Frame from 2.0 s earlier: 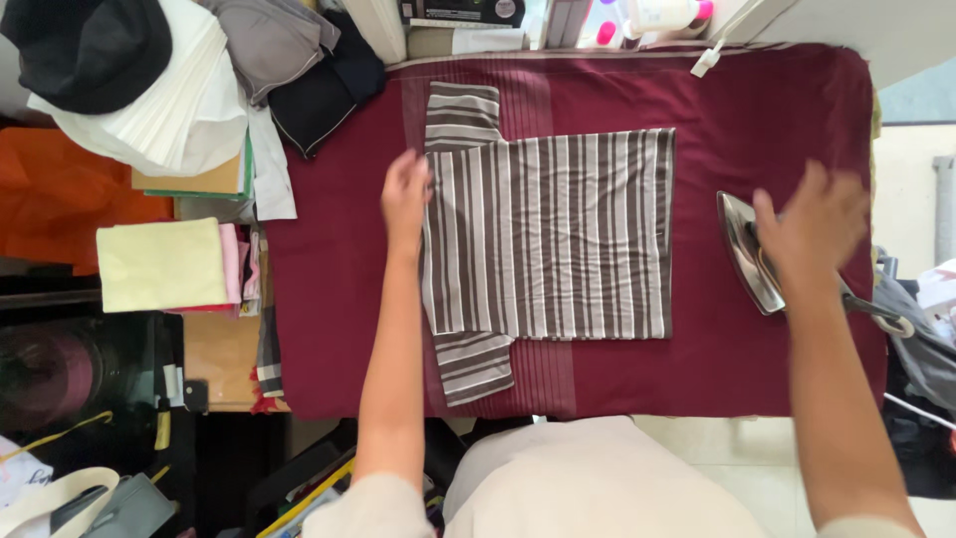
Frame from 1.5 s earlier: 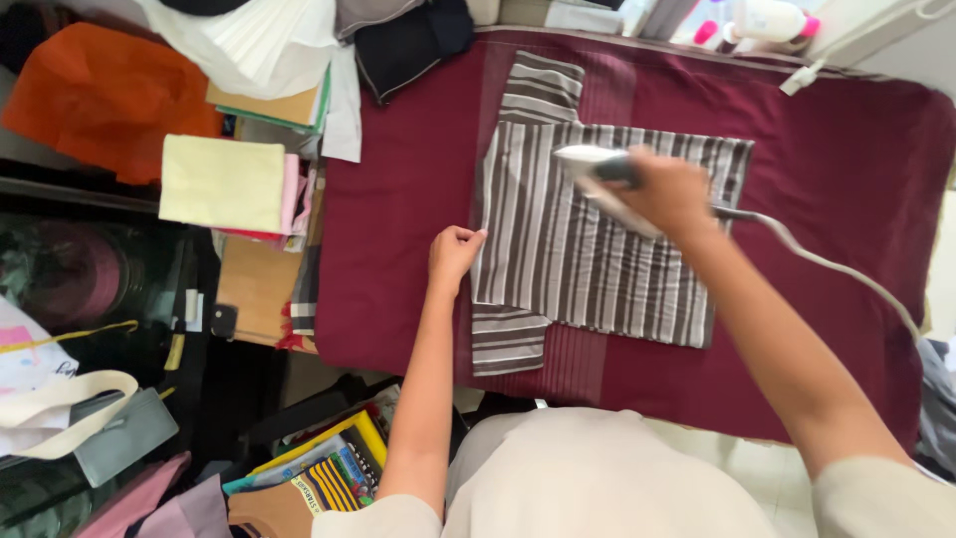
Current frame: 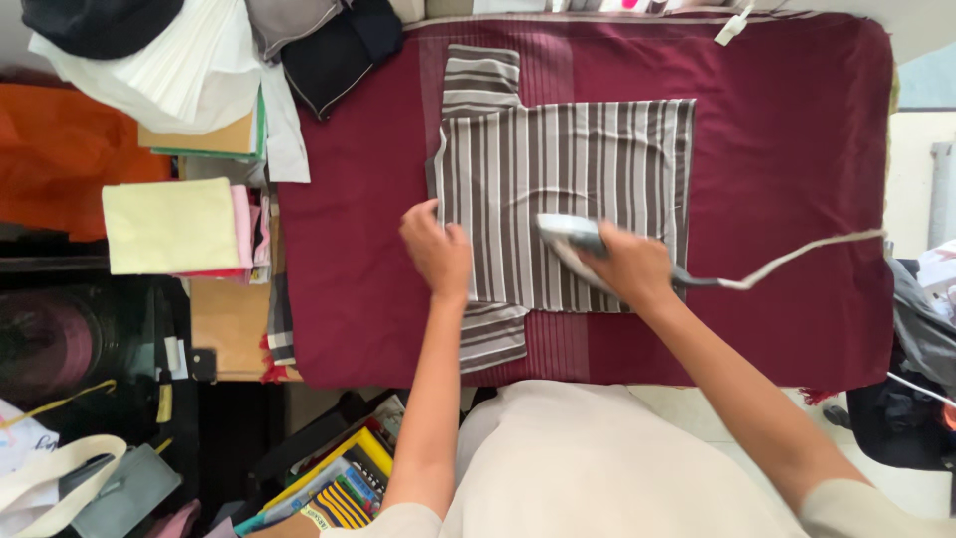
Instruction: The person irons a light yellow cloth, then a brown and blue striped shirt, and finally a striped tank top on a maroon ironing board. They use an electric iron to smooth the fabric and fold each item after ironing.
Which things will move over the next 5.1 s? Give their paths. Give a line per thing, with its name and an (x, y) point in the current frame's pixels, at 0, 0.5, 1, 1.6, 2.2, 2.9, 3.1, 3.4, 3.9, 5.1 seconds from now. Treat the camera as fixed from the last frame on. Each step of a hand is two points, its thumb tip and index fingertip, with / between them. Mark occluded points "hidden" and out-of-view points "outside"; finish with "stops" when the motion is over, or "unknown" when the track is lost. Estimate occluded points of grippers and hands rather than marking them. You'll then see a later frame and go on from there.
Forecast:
brown and grey striped shirt: (562, 205) (562, 205) (562, 205) (568, 239) (569, 207) (570, 220) (570, 220) (567, 209) (551, 205) (555, 225)
grey electric iron: (593, 251) (685, 154) (774, 203) (792, 223) stops
left hand: (450, 226)/(435, 204) (513, 210)/(489, 172) (481, 254)/(470, 232) (464, 343)/(465, 335) (454, 251)/(441, 249) (466, 287)/(450, 272) (525, 284)/(493, 245) (508, 270)/(466, 236) (503, 244)/(482, 211) (437, 158)/(428, 175)
right hand: (574, 250)/(596, 242) (670, 140)/(708, 132) (751, 193)/(804, 169) (680, 315)/(675, 310) (674, 267)/(689, 234) (666, 285)/(686, 259) (602, 300)/(618, 266) (561, 238)/(568, 225) (540, 184)/(540, 155) (655, 216)/(644, 206)

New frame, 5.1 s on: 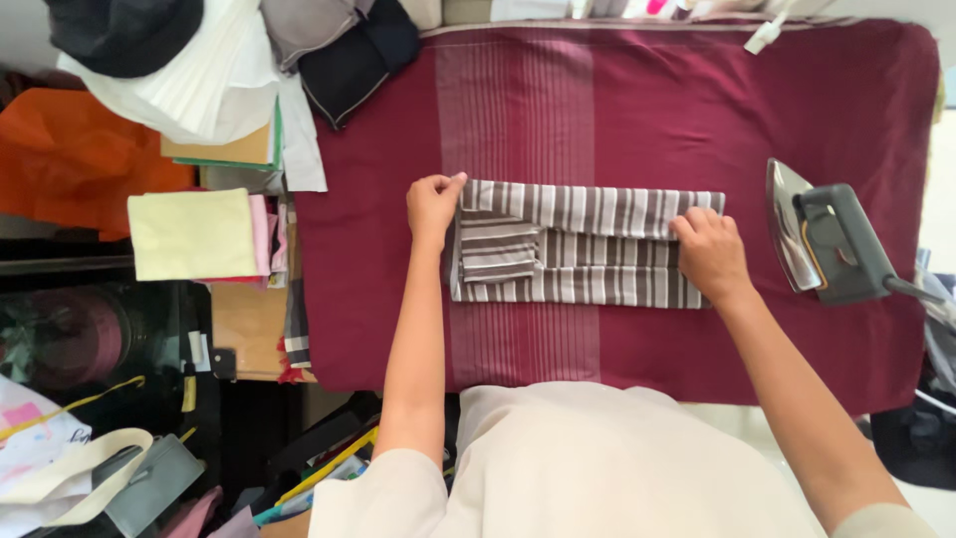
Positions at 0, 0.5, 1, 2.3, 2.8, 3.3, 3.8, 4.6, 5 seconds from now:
brown and grey striped shirt: (583, 245) (601, 255) (601, 255) (601, 255) (585, 248) (523, 249) (528, 242) stops
grey electric iron: (826, 239) (826, 239) (759, 204) (826, 222) (830, 224) (830, 224) (830, 224) (785, 185) (553, 231)
left hand: (465, 176)/(455, 192) (547, 233)/(528, 188) (473, 209)/(455, 187) (585, 232)/(571, 192) (601, 227)/(625, 199) (456, 221)/(496, 192) (546, 233)/(518, 191) (483, 275)/(456, 259) (483, 277)/(456, 258)
right hand: (687, 237)/(676, 227) (670, 236)/(715, 204) (752, 200)/(788, 182) (798, 238)/(831, 233) (667, 235)/(684, 228) (524, 269)/(528, 225) (555, 232)/(572, 189) (770, 189)/(808, 167) (555, 219)/(585, 215)

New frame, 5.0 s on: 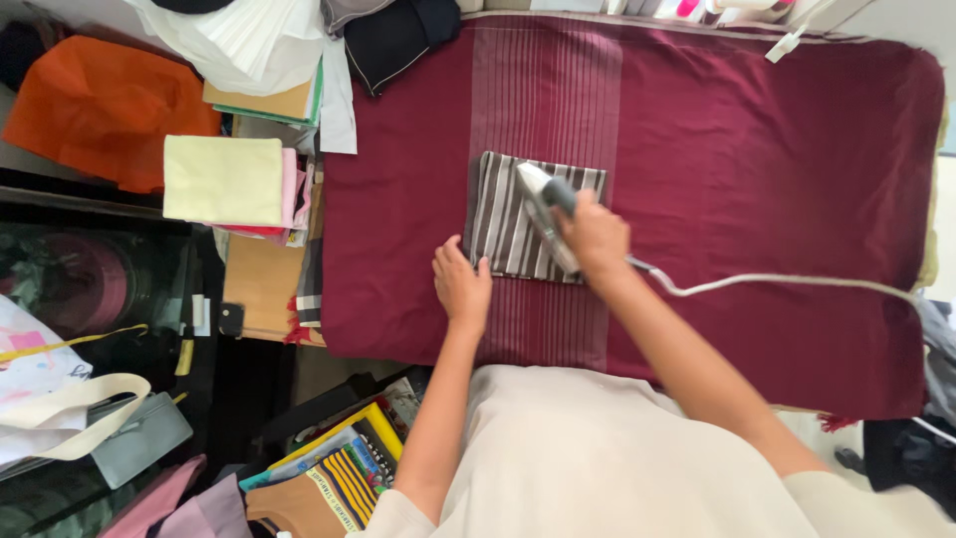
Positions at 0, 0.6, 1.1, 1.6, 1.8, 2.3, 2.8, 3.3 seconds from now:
brown and grey striped shirt: (533, 218) (543, 213) (603, 231) (584, 233) (584, 233) (584, 233) (577, 234) (593, 242)
grey electric iron: (556, 217) (744, 259) (747, 258) (584, 241) (648, 208) (682, 230) (634, 263) (795, 253)
left hand: (484, 253)/(460, 232) (599, 196)/(588, 203) (531, 231)/(543, 238) (528, 259)/(525, 267) (526, 259)/(523, 268) (555, 178)/(574, 159) (576, 189)/(579, 161) (548, 237)/(526, 239)
right hand: (560, 205)/(589, 204) (753, 240)/(777, 257) (751, 236)/(763, 251) (574, 240)/(605, 240) (649, 199)/(679, 207) (676, 220)/(707, 231) (632, 253)/(672, 267) (656, 283)/(685, 273)

